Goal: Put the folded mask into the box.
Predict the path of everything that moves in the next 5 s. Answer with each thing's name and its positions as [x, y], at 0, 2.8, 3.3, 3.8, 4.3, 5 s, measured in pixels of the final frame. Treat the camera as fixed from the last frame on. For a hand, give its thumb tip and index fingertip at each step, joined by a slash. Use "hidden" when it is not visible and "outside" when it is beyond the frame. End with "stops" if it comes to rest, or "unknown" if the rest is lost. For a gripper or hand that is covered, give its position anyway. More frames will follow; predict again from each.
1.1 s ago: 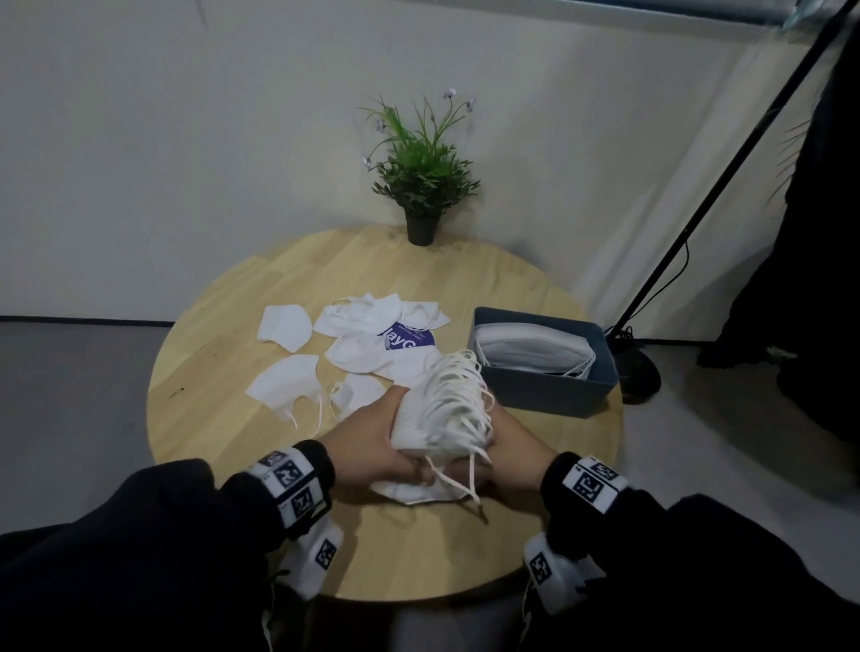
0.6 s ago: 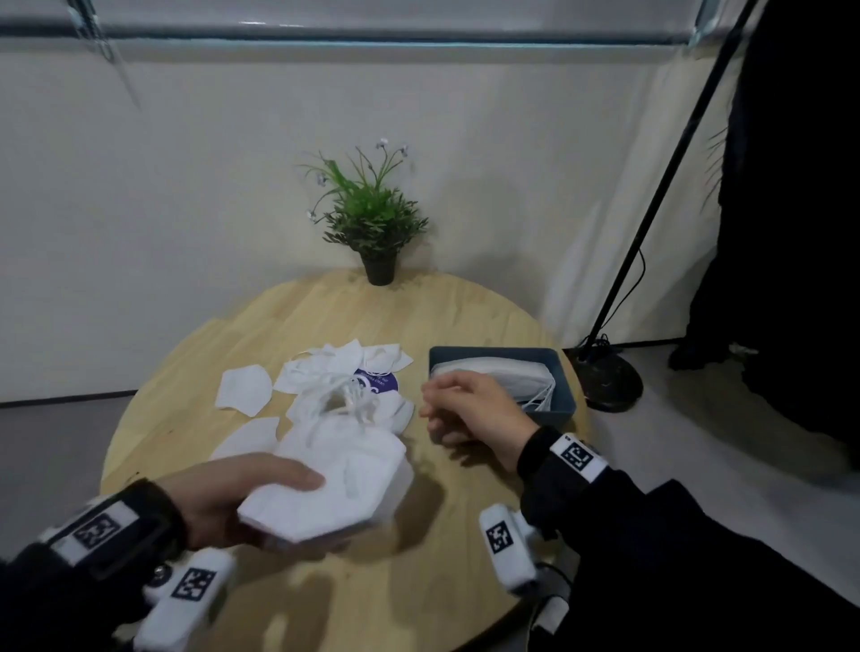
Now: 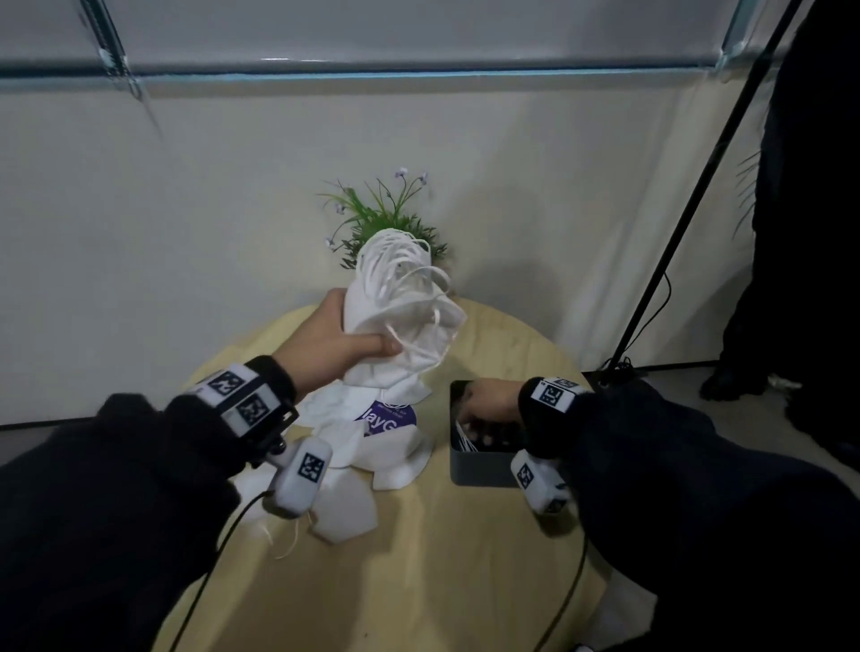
thick stack of folded white masks: [396, 307] [491, 418] [500, 420] [507, 425] [494, 429] [466, 446]
left hand: [399, 343]/[369, 299] [468, 430]/[480, 396] [478, 436]/[481, 390] [494, 455]/[481, 397] [469, 466]/[474, 394] [464, 494]/[465, 413]

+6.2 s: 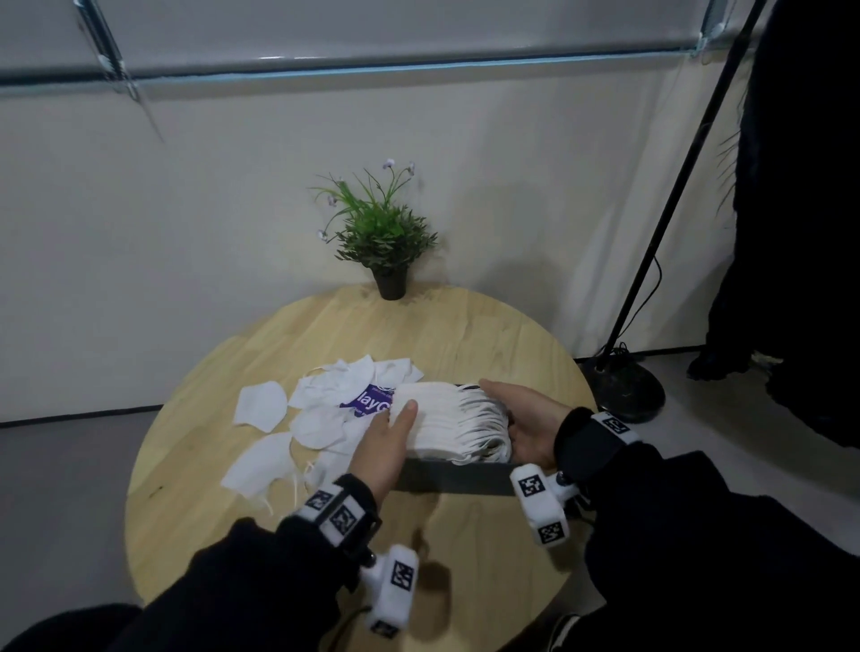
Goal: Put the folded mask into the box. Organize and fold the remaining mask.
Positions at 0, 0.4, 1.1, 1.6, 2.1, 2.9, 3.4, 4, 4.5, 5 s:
white face mask: [259, 465] [259, 465] [259, 465] [259, 465] [259, 465] [259, 465] [262, 467] [271, 467] [264, 409] [381, 443]
white face mask: hidden hidden hidden hidden hidden hidden [349, 443] [342, 465] [370, 448] [386, 442]
left hand: [413, 396]/[410, 407] [407, 404]/[378, 381] [433, 459]/[440, 394] [428, 453]/[441, 376] [405, 383]/[401, 394] [367, 406]/[378, 413] [242, 445]/[258, 435] [243, 475]/[238, 474] [257, 408]/[256, 413] [393, 479]/[390, 454]
right hand: [480, 386]/[463, 415] [482, 382]/[466, 408] [469, 380]/[458, 408] [471, 371]/[455, 400] [486, 366]/[462, 402] [499, 364]/[493, 397] [369, 488]/[388, 445] [357, 478]/[370, 479] [372, 447]/[382, 458] [384, 420]/[375, 437]

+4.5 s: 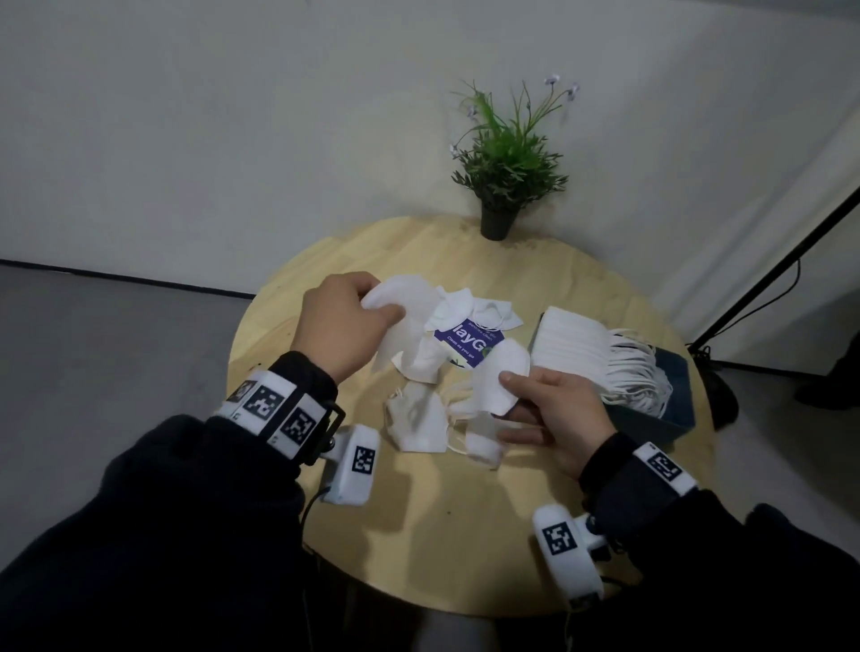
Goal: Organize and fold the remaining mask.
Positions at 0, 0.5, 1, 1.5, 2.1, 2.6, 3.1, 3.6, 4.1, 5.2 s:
white face mask: [400, 309] [512, 376] [503, 392] [505, 387] [507, 390] [509, 431] [489, 532] [475, 536] stops
white face mask: [499, 378] [521, 376] [510, 398] [505, 389] [505, 391] [503, 430] [482, 528] hidden hidden hidden
white face mask: [419, 418] [419, 418] [419, 418] [419, 418] [419, 418] [419, 418] [419, 418] [437, 426] [439, 370] [491, 385]
white face mask: [485, 438] [485, 438] [485, 438] [485, 438] [485, 438] [485, 438] [485, 438] [493, 432] [500, 402] [501, 392]
left hand: [398, 306]/[396, 311] [534, 414]/[516, 389] [507, 363]/[503, 344] [498, 355]/[483, 352] [501, 358]/[480, 356] [491, 409]/[471, 402] [443, 497]/[455, 475] [445, 460]/[417, 428] [428, 360]/[428, 362] [478, 364]/[441, 374]
right hand: [501, 377]/[510, 391] [523, 353]/[506, 368] [519, 375]/[514, 374] [522, 371]/[521, 377] [524, 377]/[521, 375] [530, 412]/[528, 414] [517, 531]/[525, 524] [471, 440]/[497, 425] [517, 395]/[511, 399] [508, 377]/[510, 383]

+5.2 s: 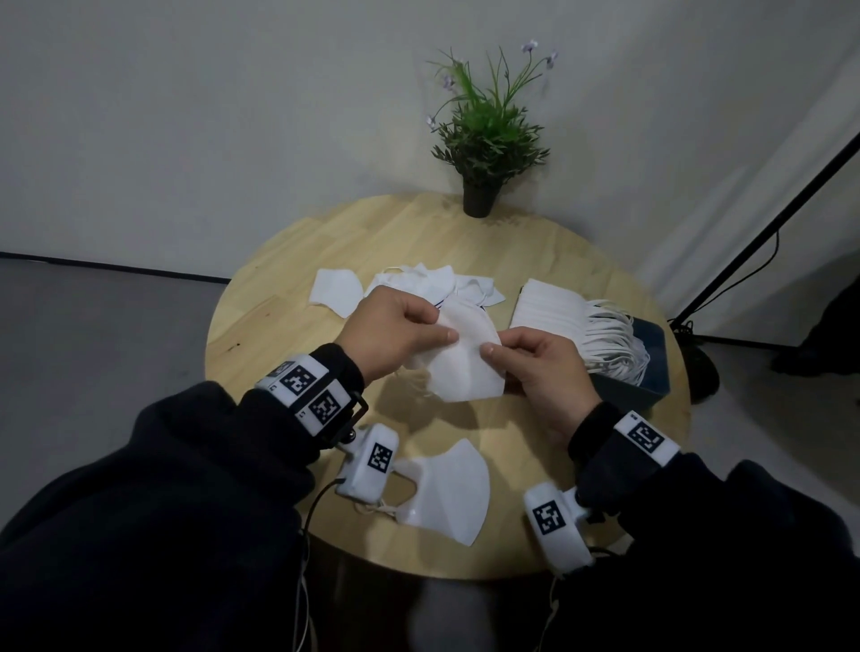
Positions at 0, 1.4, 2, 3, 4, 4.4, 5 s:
white face mask: [464, 352] [455, 452] [452, 492] [463, 463] [464, 451] stops
white face mask: [470, 356] [462, 457] [458, 498] [468, 470] hidden hidden hidden
white face mask: [400, 333] [400, 333] [400, 333] [400, 333] [465, 358] [484, 350] [478, 353]
white face mask: [336, 290] [336, 290] [336, 290] [336, 290] [336, 290] [365, 313] [465, 350]
left hand: [455, 335]/[418, 347] [389, 431]/[402, 406] [381, 467]/[393, 454] [440, 455]/[459, 441] [378, 286]/[393, 285] [355, 322]/[355, 327] [454, 333]/[460, 316]
right hand: [485, 348]/[486, 354] [488, 448]/[496, 439] [484, 497]/[491, 478] [477, 462]/[478, 440] [479, 340]/[474, 349] [481, 339]/[474, 336] [489, 312]/[470, 329]

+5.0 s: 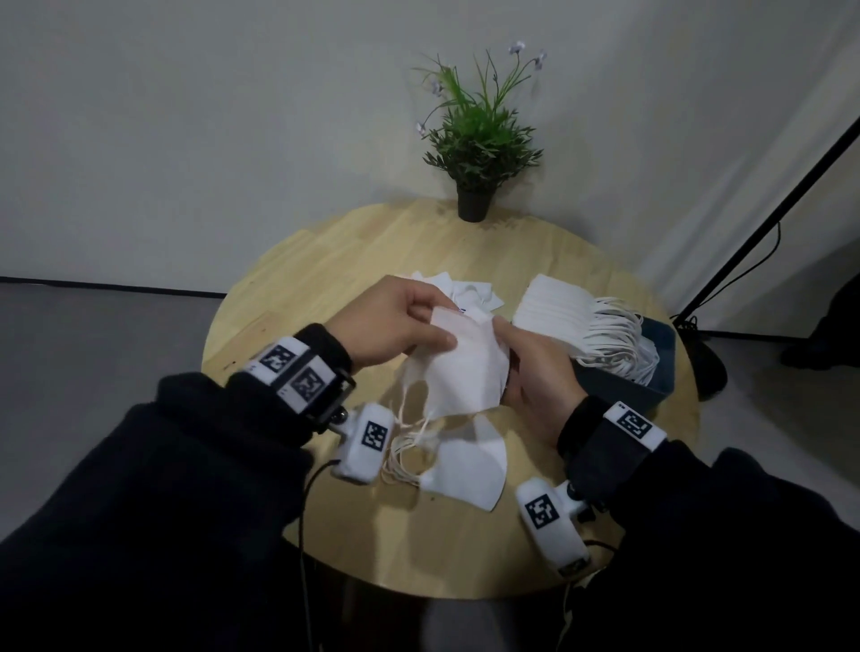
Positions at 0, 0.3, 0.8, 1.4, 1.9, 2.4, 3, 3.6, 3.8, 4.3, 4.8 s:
white face mask: [477, 363] [463, 358] [465, 367] [460, 366] [465, 371] [456, 454] [465, 464] [467, 465] [474, 469] hidden hidden
white face mask: [460, 364] [454, 364] [461, 367] [457, 366] [462, 370] [455, 453] [465, 463] stops
white face mask: [389, 298] [389, 298] [389, 298] [389, 298] [389, 298] [389, 298] [389, 298] [389, 298] [389, 298] [389, 291] [431, 372]
white face mask: [428, 292] [428, 292] [428, 292] [428, 292] [428, 292] [428, 292] [428, 292] [428, 292] [428, 292] [428, 292] [459, 353]
left hand: [451, 343]/[457, 326] [461, 332]/[462, 309] [451, 317]/[459, 316] [452, 319]/[454, 324] [460, 344]/[451, 338] [390, 428]/[397, 412] [402, 441]/[408, 436] [439, 445]/[433, 426] [441, 471]/[450, 454] [417, 335]/[422, 312] [455, 347]/[462, 349]
right hand: [486, 320]/[467, 338] [467, 360]/[459, 343] [477, 346]/[465, 344] [480, 351]/[477, 354] [488, 353]/[484, 355] [500, 447]/[504, 437] [507, 453]/[510, 441] [490, 454]/[499, 439] [490, 439]/[494, 433] [481, 366]/[479, 357] [472, 326]/[468, 356]

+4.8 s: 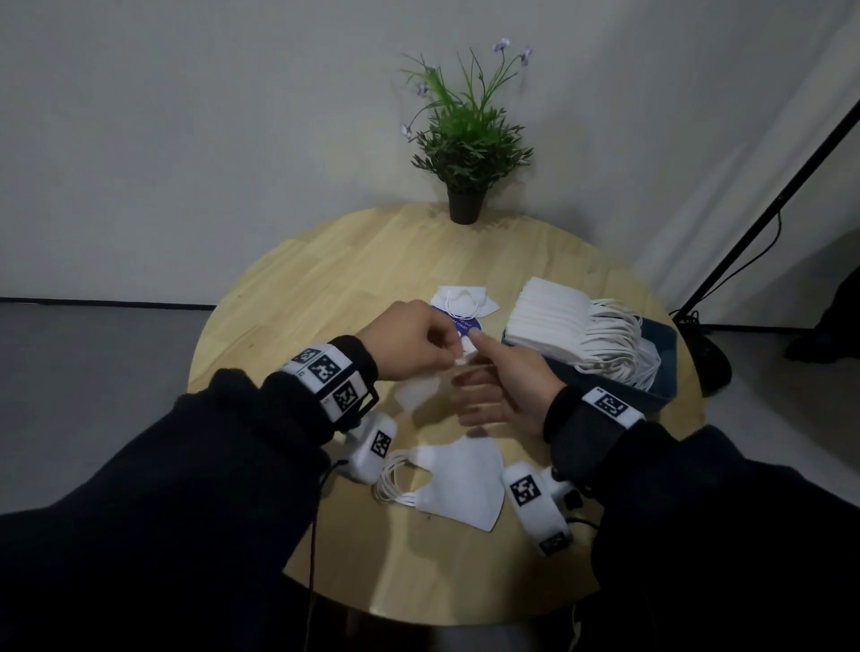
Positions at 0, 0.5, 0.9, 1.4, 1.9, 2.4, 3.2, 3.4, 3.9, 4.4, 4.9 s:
white face mask: [421, 387] [441, 341] [377, 287] [466, 350] [459, 353] [453, 356] [452, 357] [459, 358] [458, 444] [457, 479] [459, 485]
white face mask: [450, 366] [498, 295] [486, 342] [480, 344] [468, 351] [460, 355] [459, 357] [466, 358] [462, 441] [463, 476] [465, 482]
left hand: [447, 358]/[454, 360] [426, 330]/[428, 334] [370, 267]/[370, 270] [474, 333]/[475, 334] [460, 341]/[460, 317] [451, 334]/[439, 331] [443, 330]/[433, 330] [442, 361]/[436, 353] [384, 432]/[388, 415] [397, 460]/[402, 453] [400, 461]/[403, 456]
right hand: [464, 335]/[461, 367] [493, 311]/[487, 314] [493, 309]/[514, 348] [485, 316]/[472, 341] [472, 341]/[465, 341] [477, 350]/[479, 339] [480, 345]/[480, 343] [487, 345]/[489, 342] [492, 433]/[501, 423] [495, 467]/[501, 451] [495, 477]/[505, 457]

